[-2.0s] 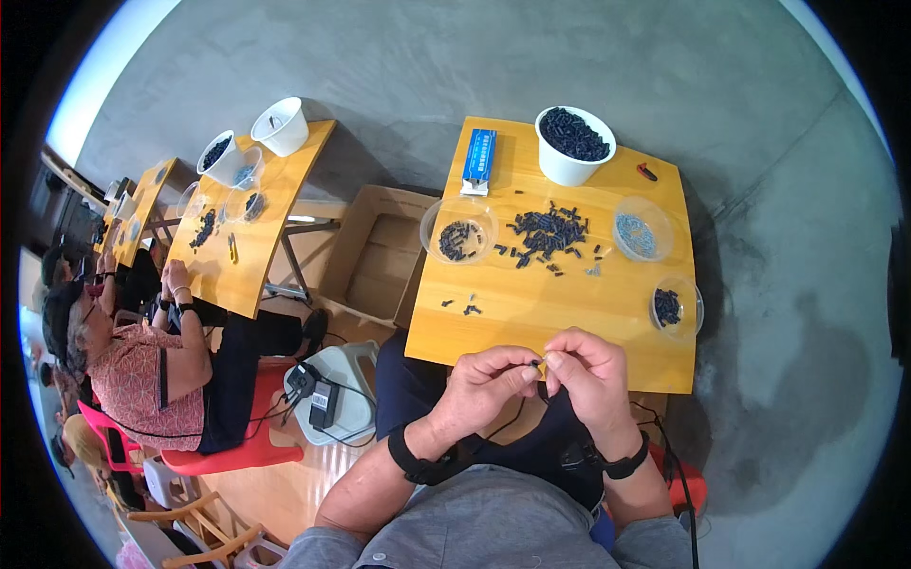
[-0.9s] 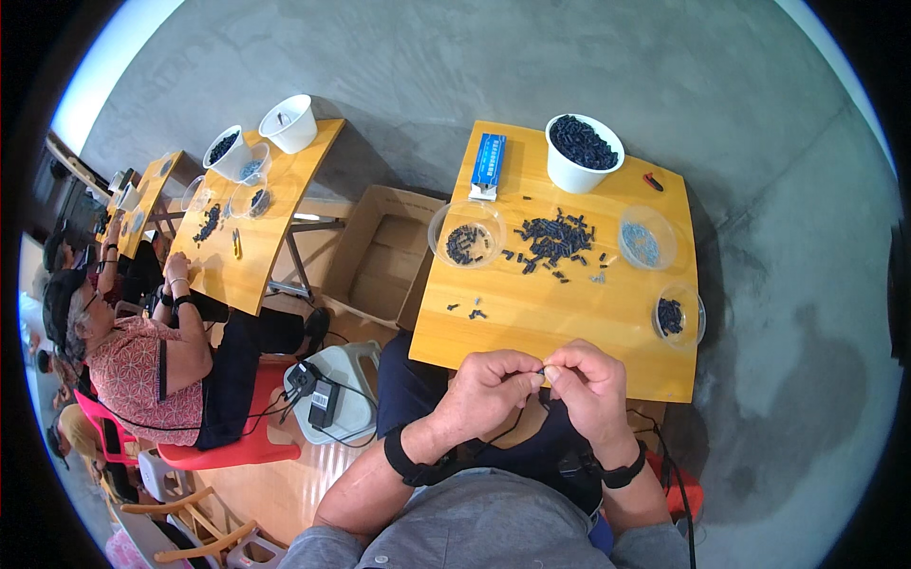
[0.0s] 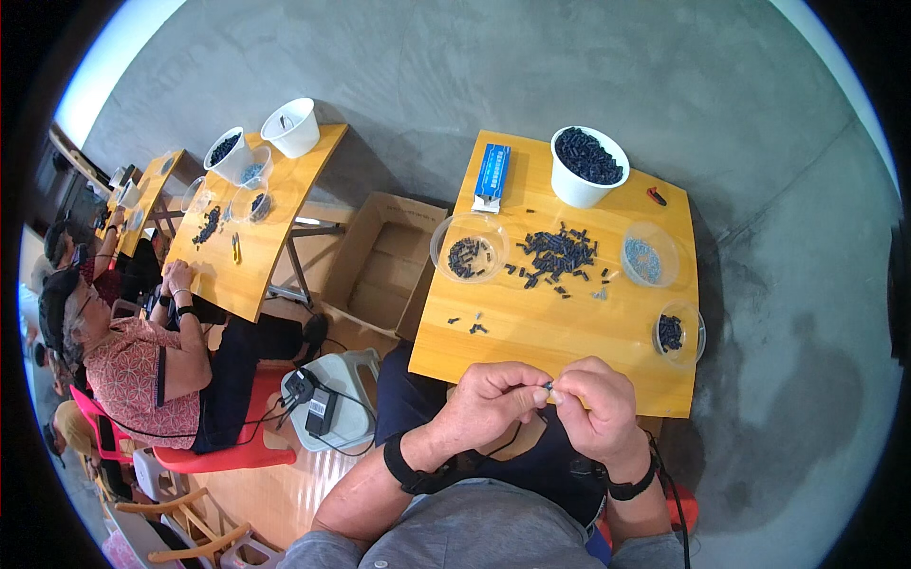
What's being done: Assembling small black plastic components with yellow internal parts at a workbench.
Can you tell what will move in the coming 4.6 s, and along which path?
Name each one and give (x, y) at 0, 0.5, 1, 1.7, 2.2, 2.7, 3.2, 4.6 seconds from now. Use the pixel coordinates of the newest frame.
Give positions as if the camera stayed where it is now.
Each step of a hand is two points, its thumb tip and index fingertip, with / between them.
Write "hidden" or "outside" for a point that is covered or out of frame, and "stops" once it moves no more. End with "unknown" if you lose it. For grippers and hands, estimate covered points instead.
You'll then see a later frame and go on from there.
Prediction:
black plastic housing: (548, 385) (543, 387) (537, 394) (530, 376) (533, 372) (537, 384) (538, 379) (542, 377)
small black plastic plug: (559, 290) (559, 290) (559, 290) (560, 289) (557, 319) (550, 379) (543, 372) hidden
left hand: (544, 393)/(554, 389) (539, 396)/(548, 393) (534, 402)/(537, 400) (525, 383)/(531, 379) (529, 381)/(537, 374) (532, 393)/(540, 390) (534, 390)/(543, 382) (539, 384)/(547, 382)
right hand: (560, 392)/(562, 388) (555, 392)/(557, 390) (567, 332)/(568, 331) (567, 304)/(572, 303) (575, 332)/(569, 326) (558, 381)/(553, 373) (554, 375)/(550, 369) (552, 373)/(547, 366)

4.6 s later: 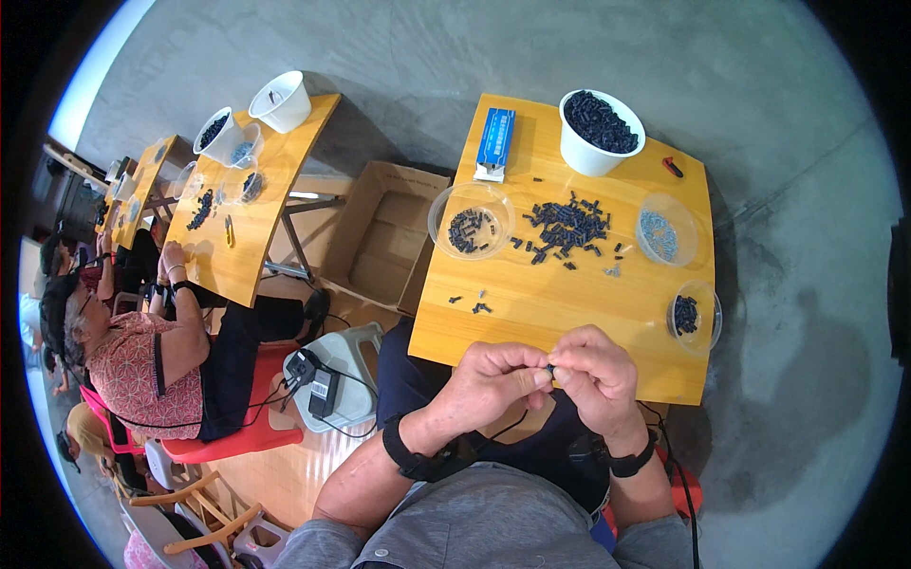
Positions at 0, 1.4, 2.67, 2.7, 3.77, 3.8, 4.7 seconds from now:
black plastic housing: hidden hidden hidden hidden (588, 253) (587, 252) (571, 308)
left hand: (546, 376)/(555, 374) (545, 384)/(559, 377) (552, 378)/(562, 358) (556, 376)/(564, 353) (507, 349)/(512, 346) (506, 348)/(511, 346) (541, 337)/(548, 318)
right hand: (560, 366)/(555, 359) (567, 345)/(554, 403) (587, 345)/(585, 381) (605, 340)/(602, 375) (597, 264)/(601, 260) (596, 262)/(600, 258) (575, 315)/(572, 308)

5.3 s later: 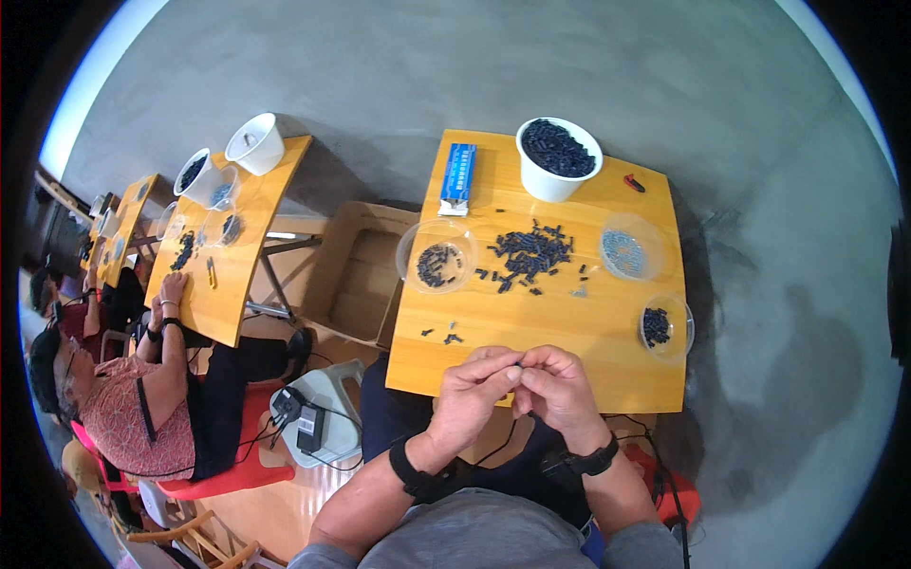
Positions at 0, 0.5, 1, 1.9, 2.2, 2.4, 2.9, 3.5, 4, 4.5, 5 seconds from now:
black plastic housing: (518, 367) (493, 367) hidden hidden (499, 367) (505, 366) (515, 378) (512, 388) (514, 381) (514, 377) (505, 382)
left hand: (514, 376)/(522, 361) (490, 372)/(495, 370) (482, 379)/(486, 379) (488, 377)/(490, 374) (496, 373)/(501, 366) (501, 372)/(507, 366) (512, 384)/(518, 380) (513, 394)/(518, 390) (511, 388)/(518, 385) (511, 385)/(517, 384) (507, 399)/(514, 400)
right hand: (528, 371)/(522, 366) (580, 320)/(579, 318) (576, 307)/(576, 297) (548, 308)/(552, 309) (545, 318)/(545, 321) (540, 332)/(539, 334) (529, 378)/(523, 378) (523, 389)/(519, 386) (529, 386)/(530, 384) (526, 381)/(526, 382) (521, 394)/(514, 392)

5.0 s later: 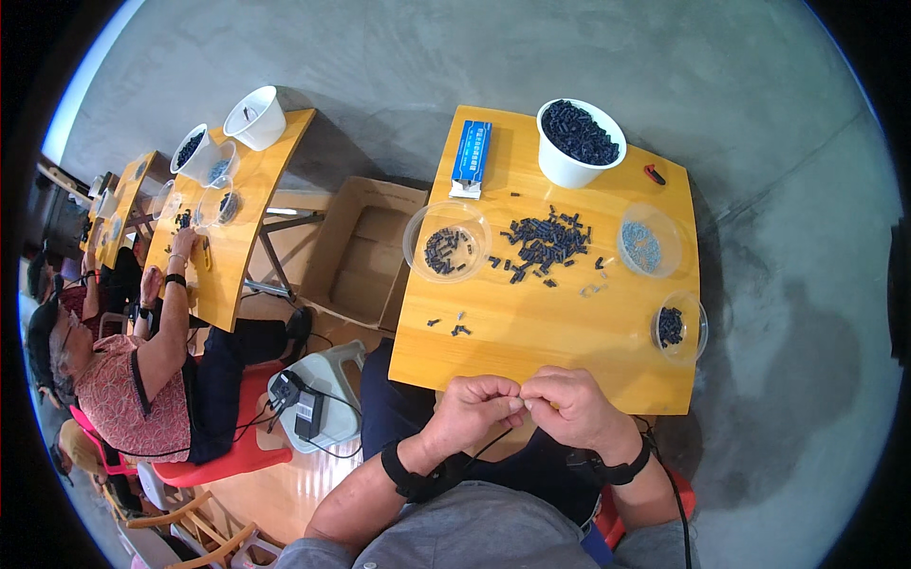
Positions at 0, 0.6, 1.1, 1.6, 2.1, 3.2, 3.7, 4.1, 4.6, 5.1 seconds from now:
black plastic housing: (519, 382) (508, 384) (508, 373) (516, 376) (523, 402) (526, 397) (525, 393) (527, 394) (530, 391) (535, 405)
small black plastic plug: (549, 283) (549, 279) (549, 275) (544, 322) (532, 404) (530, 396) hidden hidden hidden hidden
left hand: (519, 400)/(526, 401) (507, 387)/(511, 388) (506, 379)/(511, 376) (512, 384)/(518, 375) (520, 412)/(530, 405) (520, 405)/(531, 400) (518, 400)/(529, 396) (520, 400)/(532, 395) (525, 397)/(535, 392) (527, 407)/(538, 404)
right hand: (535, 397)/(528, 395) (554, 286)/(550, 279) (554, 283)/(556, 279) (561, 330)/(557, 323) (544, 401)/(537, 391) (538, 390)/(532, 387) (535, 389)/(530, 383) (534, 392)/(531, 386) (538, 389)/(534, 384) (543, 404)/(537, 398)

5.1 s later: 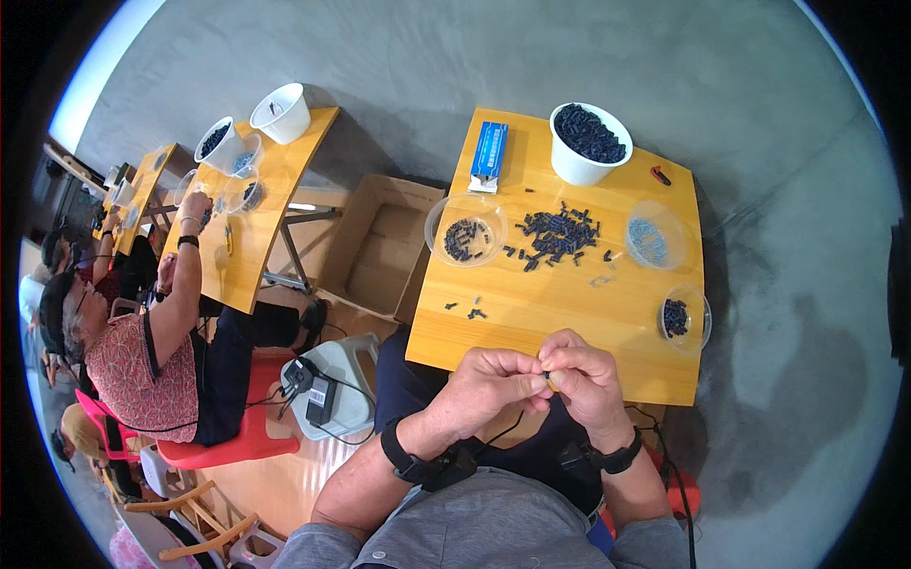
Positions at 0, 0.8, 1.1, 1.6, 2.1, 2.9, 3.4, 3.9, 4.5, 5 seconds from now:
black plastic housing: (606, 255) (606, 255) (606, 255) (606, 255) (606, 255) (609, 254) (609, 253) (558, 304) (539, 351) (529, 358)
left hand: (539, 378)/(549, 376) (546, 399)/(558, 393) (545, 395)/(558, 395) (542, 393)/(556, 392) (545, 390)/(553, 358) (514, 368)/(515, 364) (512, 366)/(515, 363) (533, 327)/(538, 311) (532, 357)/(535, 355) (522, 364)/(529, 365)
right hand: (554, 374)/(548, 367) (574, 361)/(550, 419) (564, 364)/(556, 426) (540, 367)/(544, 405) (615, 346)/(609, 370) (605, 263)/(613, 268) (607, 257)/(615, 263) (561, 312)/(558, 308) (540, 361)/(541, 357) (549, 346)/(549, 345)

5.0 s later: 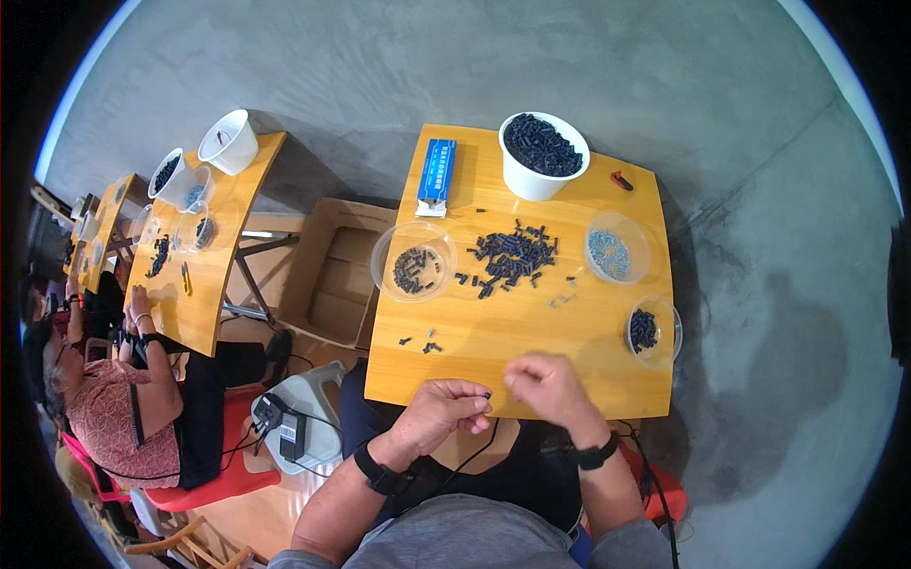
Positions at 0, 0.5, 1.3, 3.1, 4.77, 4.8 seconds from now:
black plastic housing: (487, 395) (484, 393) (501, 402) (503, 404) (480, 404) (480, 404)
left hand: (481, 398)/(490, 398) (478, 397)/(485, 397) (493, 407)/(500, 403) (500, 408)/(506, 407) (479, 409)/(482, 410) (479, 409)/(482, 410)
right hand: (509, 378)/(509, 375) (558, 310)/(557, 303) (541, 353)/(535, 352) (513, 406)/(511, 397) (545, 307)/(548, 306) (542, 305)/(545, 304)

